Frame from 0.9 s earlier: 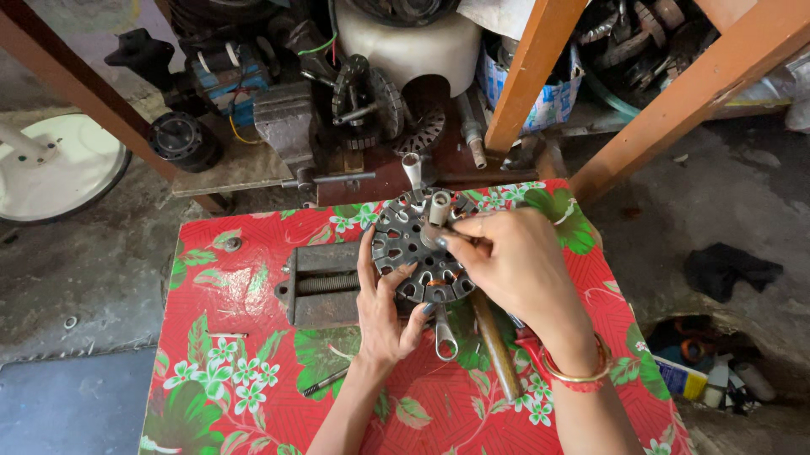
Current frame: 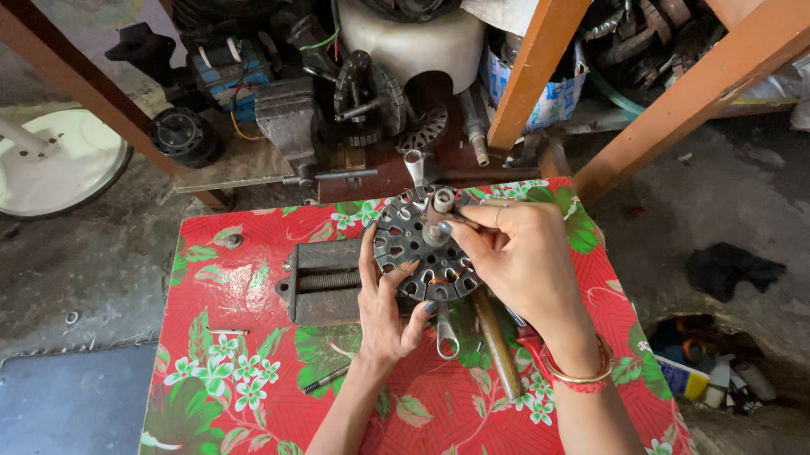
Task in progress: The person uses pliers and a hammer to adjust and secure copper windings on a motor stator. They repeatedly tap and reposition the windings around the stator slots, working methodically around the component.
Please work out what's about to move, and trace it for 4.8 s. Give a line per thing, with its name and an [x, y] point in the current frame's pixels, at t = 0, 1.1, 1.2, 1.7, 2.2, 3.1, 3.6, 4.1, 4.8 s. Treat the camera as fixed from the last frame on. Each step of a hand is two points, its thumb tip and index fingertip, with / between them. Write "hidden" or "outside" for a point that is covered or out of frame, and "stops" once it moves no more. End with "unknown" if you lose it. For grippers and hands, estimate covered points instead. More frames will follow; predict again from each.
brown sandpaper strip: [435, 215] [436, 230] [435, 234] [437, 208] [432, 236] [433, 212] [432, 235] [434, 215] [435, 217]
right hand: [455, 225]/[454, 209] [452, 244]/[451, 225] [452, 238]/[451, 221] [458, 218]/[457, 196] [449, 237]/[450, 227] [452, 223]/[453, 198] [451, 242]/[448, 229] [450, 224]/[449, 209] [453, 225]/[450, 203]

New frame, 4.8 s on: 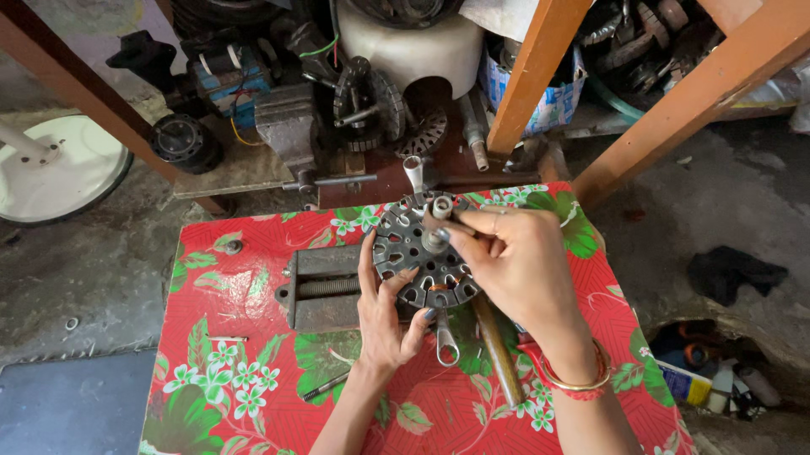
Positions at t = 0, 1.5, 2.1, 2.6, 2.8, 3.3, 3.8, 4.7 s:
brown sandpaper strip: [434, 222] [436, 205] [413, 215] [420, 214] [422, 213] [449, 233] [441, 238] [444, 258]
right hand: [452, 231]/[449, 208] [441, 217]/[435, 177] [445, 222]/[437, 191] [452, 217]/[448, 192] [453, 216]/[450, 196] [446, 232]/[441, 198] [441, 246]/[443, 247] [443, 244]/[425, 209]

